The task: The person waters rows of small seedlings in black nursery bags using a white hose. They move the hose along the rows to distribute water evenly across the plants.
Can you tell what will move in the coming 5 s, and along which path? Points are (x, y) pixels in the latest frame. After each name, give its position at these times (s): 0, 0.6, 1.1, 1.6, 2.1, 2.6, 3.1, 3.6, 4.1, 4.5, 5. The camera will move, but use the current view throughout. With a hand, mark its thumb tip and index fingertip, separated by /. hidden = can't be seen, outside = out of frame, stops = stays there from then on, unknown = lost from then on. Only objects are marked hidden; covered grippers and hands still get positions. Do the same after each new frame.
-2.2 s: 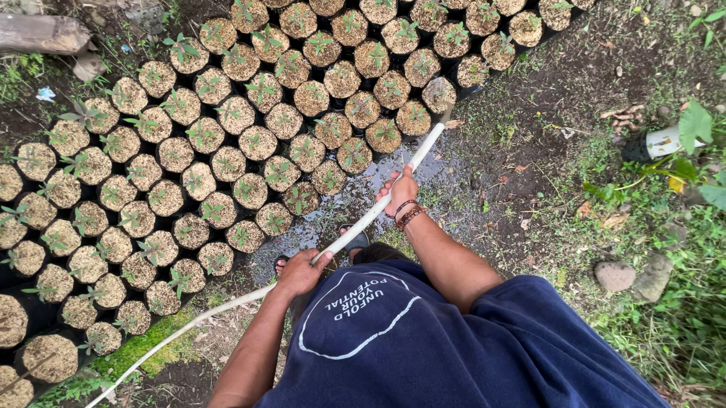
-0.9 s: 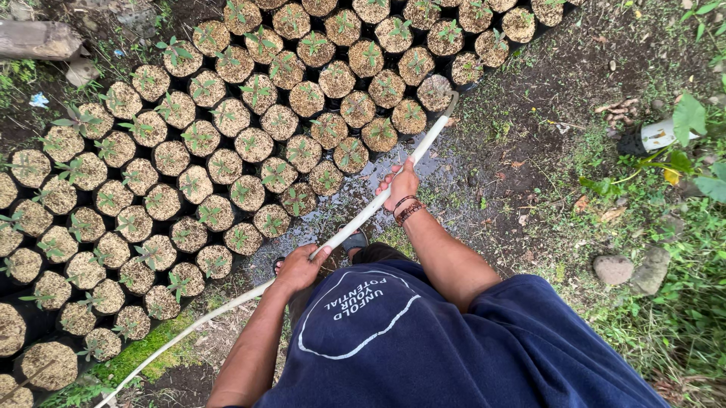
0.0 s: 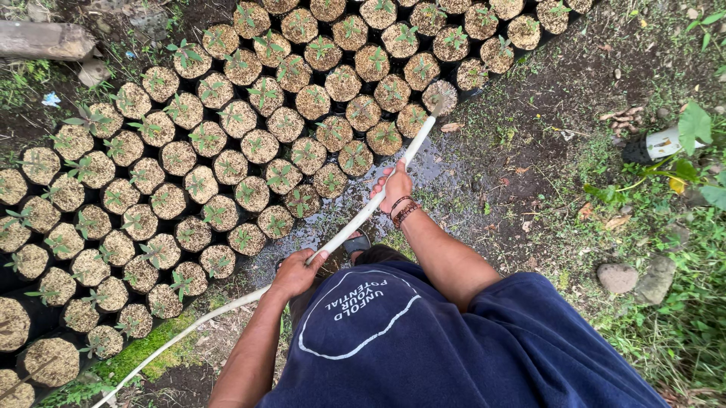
white garden hose: (353, 227) (353, 225) (351, 222) (349, 220) (345, 209) (340, 194) (341, 184) (344, 182) (350, 187) (346, 196) (340, 198)
left hand: (326, 252)/(311, 250) (326, 254)/(319, 261) (327, 252)/(320, 257) (325, 251)/(318, 258) (322, 242)/(317, 250) (320, 230)/(314, 238) (321, 217)/(314, 227) (323, 214)/(313, 219) (326, 223)/(318, 229) (322, 234)/(316, 242) (317, 235)/(311, 240)
right hand: (404, 161)/(387, 172) (402, 158)/(385, 171) (396, 151)/(379, 164) (392, 147)/(376, 161) (386, 128)/(370, 145) (378, 110)/(362, 129) (383, 93)/(366, 112) (388, 95)/(371, 110) (396, 106)/(378, 121) (386, 116)/(368, 132) (377, 116)/(362, 133)

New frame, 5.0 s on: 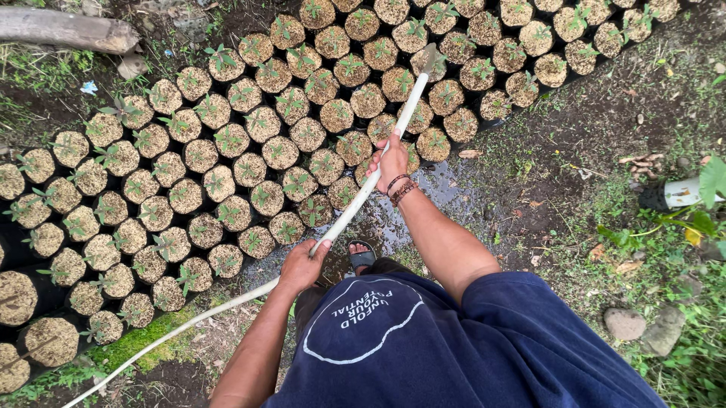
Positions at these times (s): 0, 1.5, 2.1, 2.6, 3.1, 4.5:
white garden hose: (354, 207) (353, 203) (353, 215) (354, 222) (355, 244) (416, 252)
left hand: (328, 242)/(319, 246) (327, 237)/(314, 236) (328, 248)/(319, 250) (328, 257)/(321, 260) (331, 278)/(325, 279) (405, 277)/(399, 286)
right hand: (399, 132)/(382, 146) (397, 126)/(380, 140) (397, 140)/(380, 154) (399, 148)/(383, 162) (390, 172)/(376, 186) (426, 217)/(427, 225)

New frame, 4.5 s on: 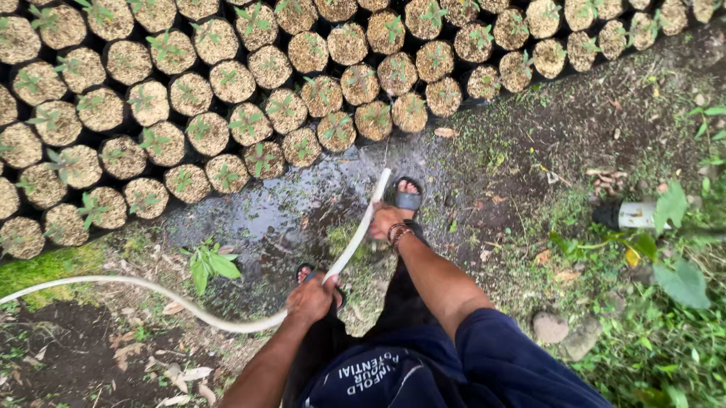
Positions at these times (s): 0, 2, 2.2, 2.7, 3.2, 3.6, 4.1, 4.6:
white garden hose: (353, 245) hidden (336, 293) (289, 306) (294, 314) (301, 316) (303, 303) (323, 299)
right hand: (372, 204)/(371, 213) (380, 138)/(373, 141) (361, 160)/(355, 151) (313, 207)/(300, 220) (320, 227)/(315, 231) (322, 221)/(318, 225) (332, 211)/(330, 209) (360, 200)/(358, 200)

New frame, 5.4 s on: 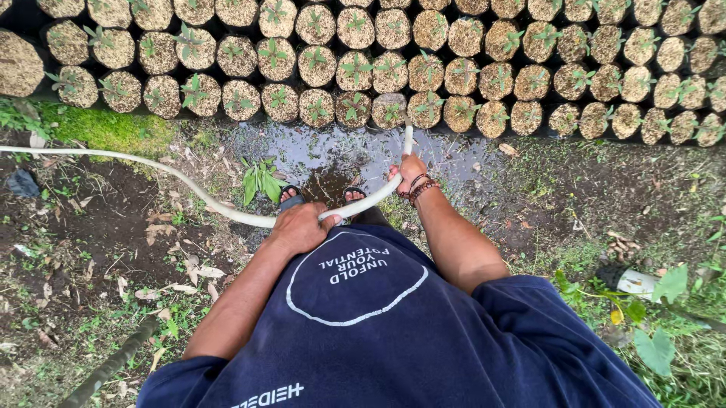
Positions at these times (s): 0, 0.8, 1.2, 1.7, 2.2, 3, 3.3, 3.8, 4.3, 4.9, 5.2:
white garden hose: (358, 207) (348, 209) (343, 211) (339, 215) (336, 211) (343, 211) (339, 216) (332, 215) (326, 211) (325, 217) (326, 218)
left hand: (339, 218)/(327, 217) (330, 221)/(321, 219) (324, 224)/(316, 221) (317, 231)/(306, 229) (311, 232)/(303, 230) (315, 231)/(304, 229) (312, 237)/(300, 232) (301, 243)/(293, 241) (290, 236)/(287, 239) (288, 244)/(281, 244) (292, 247)/(284, 250)
right hand: (405, 155)/(403, 153) (392, 153)/(391, 150) (383, 150)/(383, 146) (370, 156)/(367, 155) (365, 148)/(363, 145) (376, 149)/(372, 149) (371, 157)/(367, 155) (357, 149)/(357, 144) (350, 142)/(349, 145) (346, 147)/(347, 150) (348, 149)/(344, 152)

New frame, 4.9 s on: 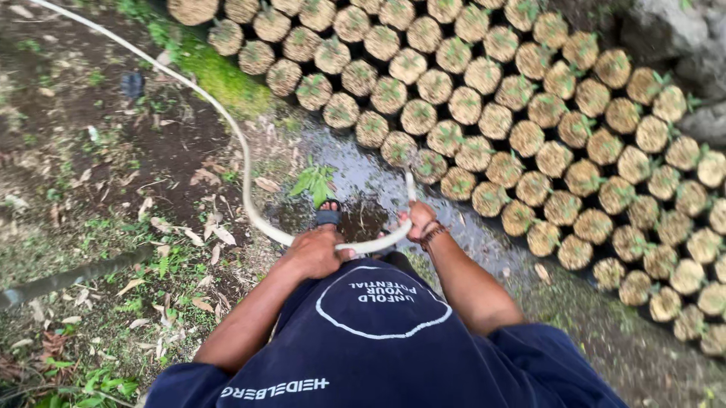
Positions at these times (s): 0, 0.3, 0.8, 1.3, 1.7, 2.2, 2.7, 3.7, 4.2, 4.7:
left hand: (352, 253)/(340, 250) (354, 258)/(339, 256) (357, 256)/(345, 251) (362, 257)/(350, 251) (361, 262)/(350, 254) (346, 262)/(336, 257) (341, 259)/(331, 256) (345, 253)/(333, 250) (342, 257)/(332, 251) (336, 260)/(327, 256)
right hand: (410, 198)/(407, 201) (410, 200)/(405, 201) (415, 192)/(415, 187) (424, 196)/(421, 193) (420, 203)/(417, 203) (402, 192)/(401, 186) (392, 183)/(391, 176) (405, 177)/(405, 169) (399, 181)/(397, 177) (390, 178)/(389, 171)

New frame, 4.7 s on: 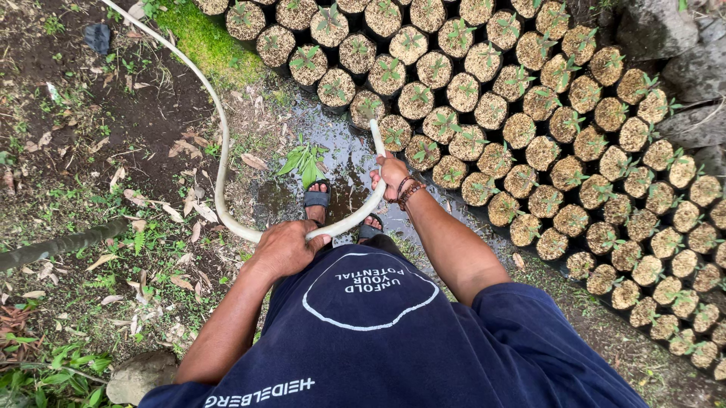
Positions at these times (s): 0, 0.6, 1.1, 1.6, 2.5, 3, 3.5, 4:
white garden hose: (353, 220) (363, 224) (368, 230) (374, 236) (381, 229) (382, 225) (387, 212) (397, 209)
left hand: (329, 240)/(318, 236) (341, 241)/(328, 237) (347, 244)/(335, 237) (356, 245)/(345, 238) (357, 241)/(346, 235) (360, 239)/(349, 231) (365, 229)/(355, 227) (374, 225)/(366, 222)
right hand: (379, 159)/(377, 152) (394, 165)/(393, 159) (401, 178)/(401, 172) (410, 187)/(410, 184) (418, 177)/(417, 171) (422, 168)/(423, 161) (429, 151)/(429, 143) (441, 153)/(436, 147)

